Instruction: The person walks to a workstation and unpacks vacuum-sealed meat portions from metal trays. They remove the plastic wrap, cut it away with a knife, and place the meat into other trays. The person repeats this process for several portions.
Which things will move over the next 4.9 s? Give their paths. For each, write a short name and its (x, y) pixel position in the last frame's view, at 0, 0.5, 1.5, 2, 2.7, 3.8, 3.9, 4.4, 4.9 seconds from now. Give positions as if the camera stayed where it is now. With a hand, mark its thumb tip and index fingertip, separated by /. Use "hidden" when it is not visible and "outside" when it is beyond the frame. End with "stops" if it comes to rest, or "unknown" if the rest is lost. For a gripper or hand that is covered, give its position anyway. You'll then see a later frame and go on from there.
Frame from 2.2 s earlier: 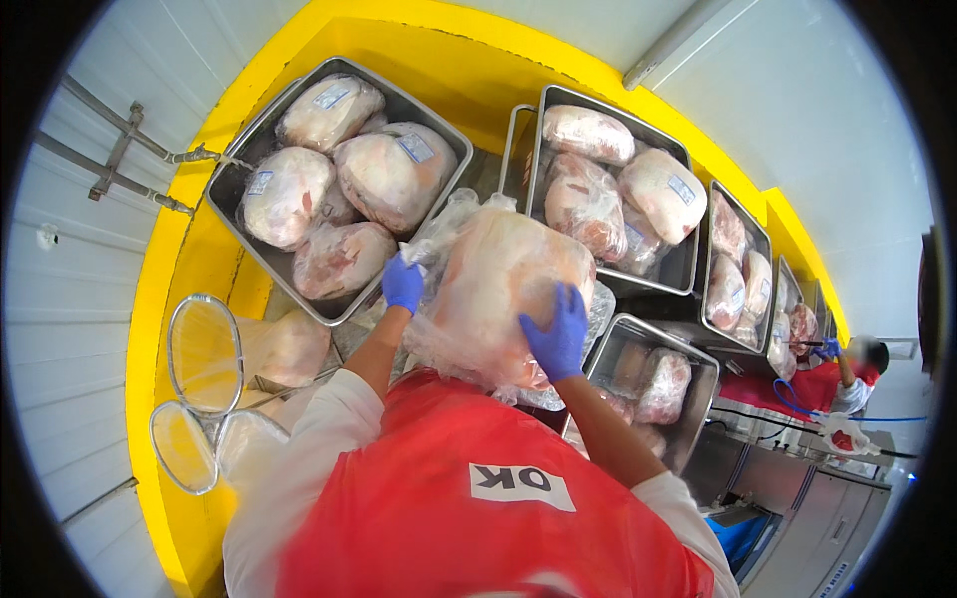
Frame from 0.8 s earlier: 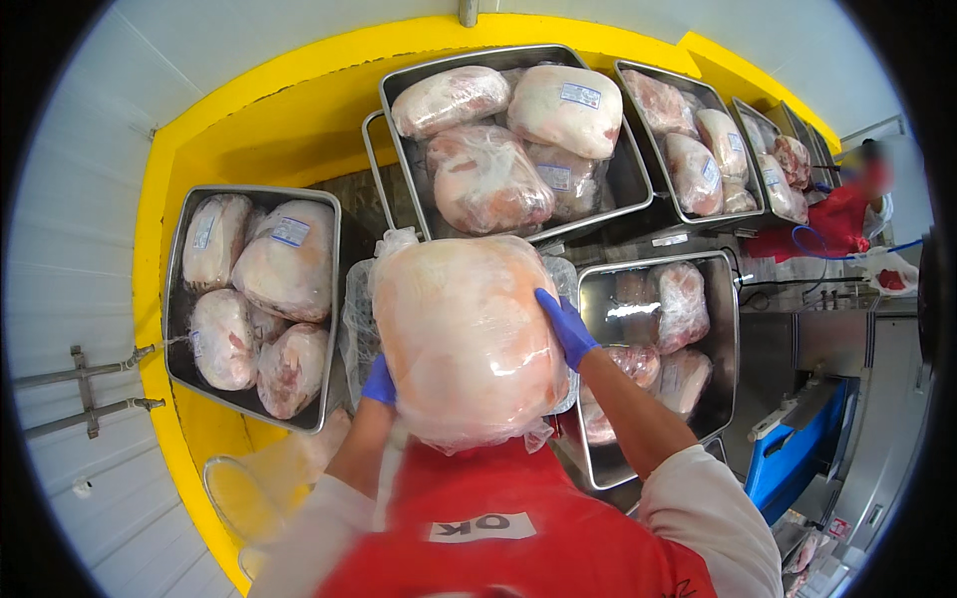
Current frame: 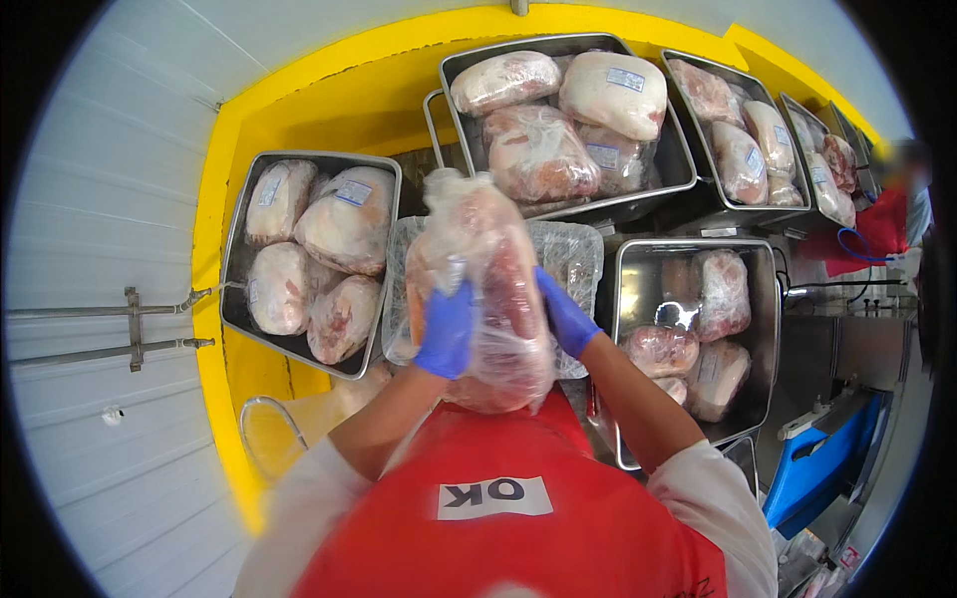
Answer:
large raw pork leg: (481, 299) (533, 293) (541, 295) (541, 295) (541, 295) (541, 295) (547, 299) (532, 299) (423, 316)
clear plastic wrap: (456, 269) (310, 275) (416, 318) (463, 323) (438, 329) (439, 294) (437, 293) (436, 297) (329, 313)
left hand: (471, 280)/(474, 270) (180, 261)/(188, 252) (443, 302)/(442, 268) (435, 257)/(439, 236) (424, 294)/(426, 278) (427, 271)/(421, 267) (438, 274)/(439, 273) (450, 286)/(469, 285) (345, 320)/(349, 313)
right hand: (536, 269)/(515, 271) (589, 293)/(614, 264) (558, 318)/(568, 316) (552, 395)/(546, 384) (557, 368)/(565, 365) (590, 265)/(612, 237) (603, 294)/(620, 286) (585, 271)/(595, 270) (479, 293)/(491, 288)

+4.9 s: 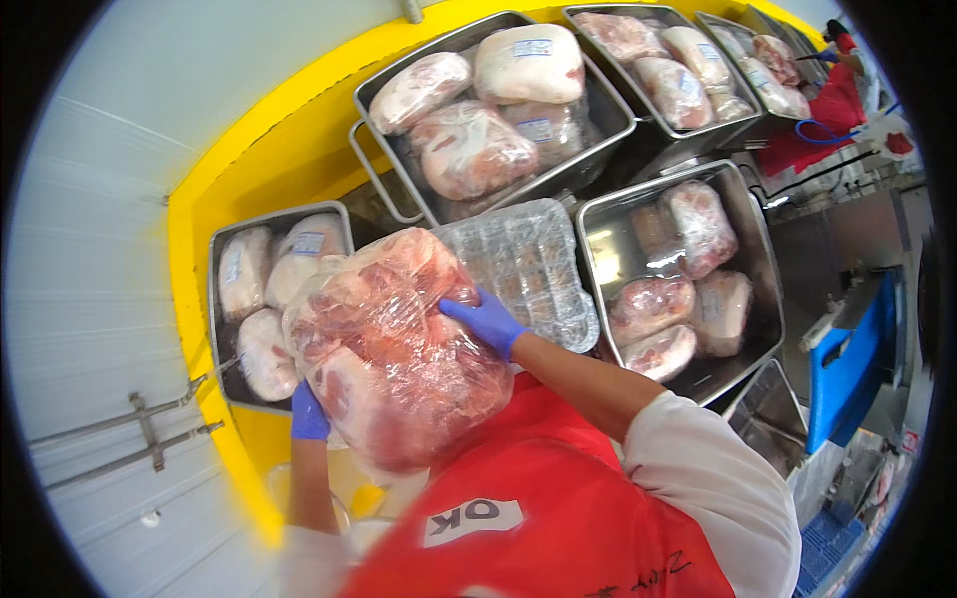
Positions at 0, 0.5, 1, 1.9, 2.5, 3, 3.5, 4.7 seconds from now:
large raw pork leg: (398, 347) (386, 338) (410, 322) (491, 268) (478, 274) (493, 270) stops
clear plastic wrap: (311, 374) (345, 392) (369, 359) (380, 370) (370, 313) (390, 320) (377, 306) (387, 314)
left hand: (328, 375)/(330, 367) (296, 347)/(313, 343) (315, 263)/(333, 275) (314, 332)/(319, 352) (345, 272)/(331, 250) (369, 258)/(372, 249) (392, 226)/(404, 234) (393, 265)/(409, 270)
right hand: (437, 307)/(451, 298) (385, 348)/(400, 296) (430, 335)/(433, 288) (546, 313)/(547, 277) (512, 318)/(507, 310) (566, 346)/(563, 323) (570, 367)/(578, 351) (542, 263)/(558, 241)

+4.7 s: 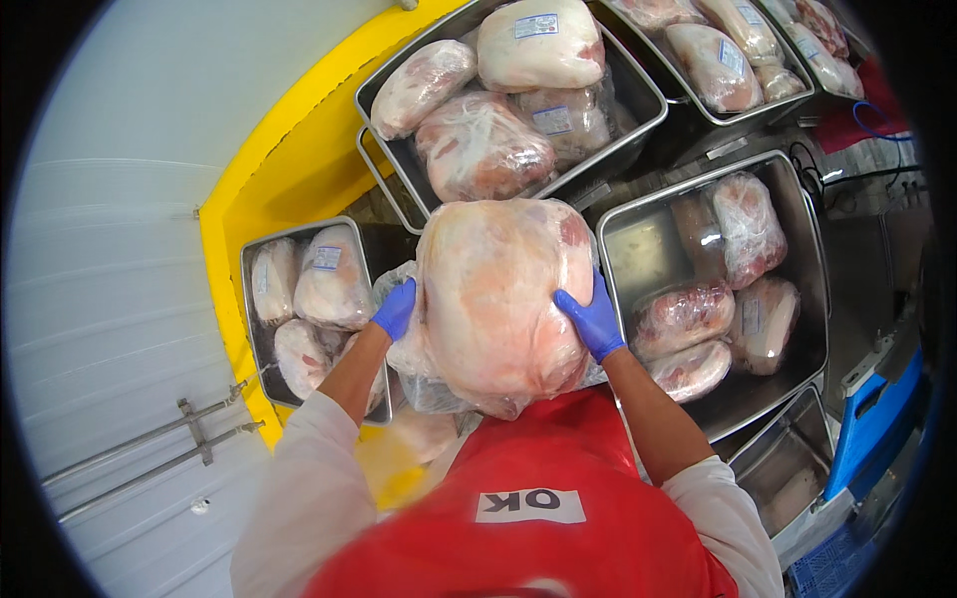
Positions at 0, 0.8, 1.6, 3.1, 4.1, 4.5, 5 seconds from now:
large raw pork leg: (504, 302) (394, 375) (522, 328) stops
clear plastic wrap: (407, 329) (297, 376) (333, 354) (413, 365) (417, 375) (427, 352) (414, 344)
left hand: (411, 280)/(428, 282) (298, 385)/(312, 381) (233, 347)/(249, 346) (417, 284)/(410, 270) (440, 337)/(420, 324) (461, 337)/(433, 310) (421, 326)/(410, 320)
right hand: (553, 296)/(578, 262) (438, 343)/(450, 318) (596, 301)/(580, 297) (570, 445)/(573, 442) (498, 448)/(504, 444) (600, 413)/(609, 407) (624, 379)/(625, 365)

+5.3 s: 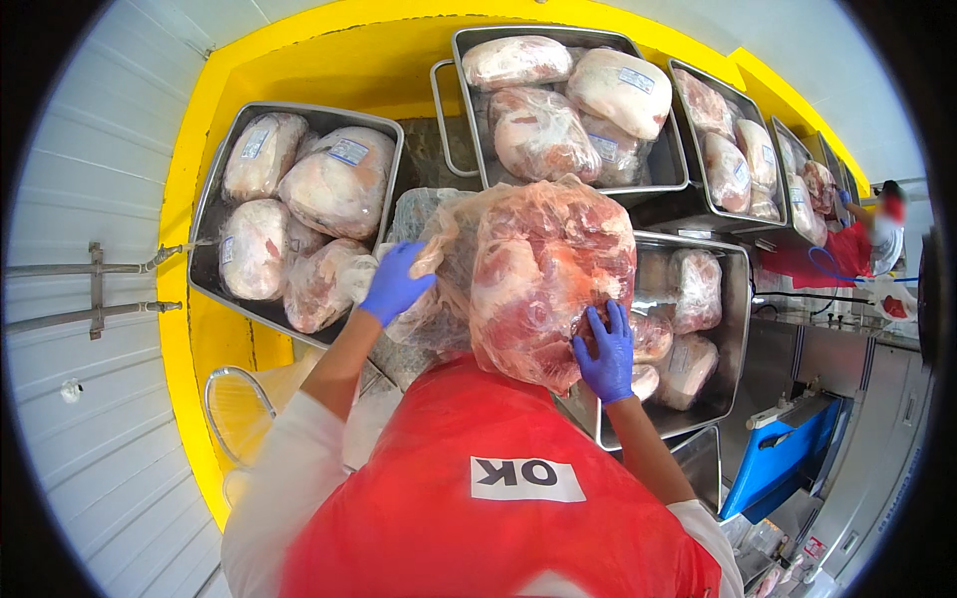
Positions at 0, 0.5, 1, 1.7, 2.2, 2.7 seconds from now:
large raw pork leg: (552, 284) (555, 284) (553, 286) (552, 289) (494, 290) (374, 291)
clear plastic wrap: (419, 269) (444, 266) (458, 273) (459, 289) (390, 300) (290, 313)
left hand: (429, 277)/(409, 234) (440, 285)/(427, 265) (465, 262)/(442, 255) (477, 264)/(494, 263) (409, 274)/(421, 272) (265, 279)/(294, 270)
right hand: (578, 342)/(592, 311) (582, 347)/(594, 310) (608, 289)/(623, 288) (615, 283)/(614, 283) (561, 290)/(570, 275) (424, 270)/(438, 271)

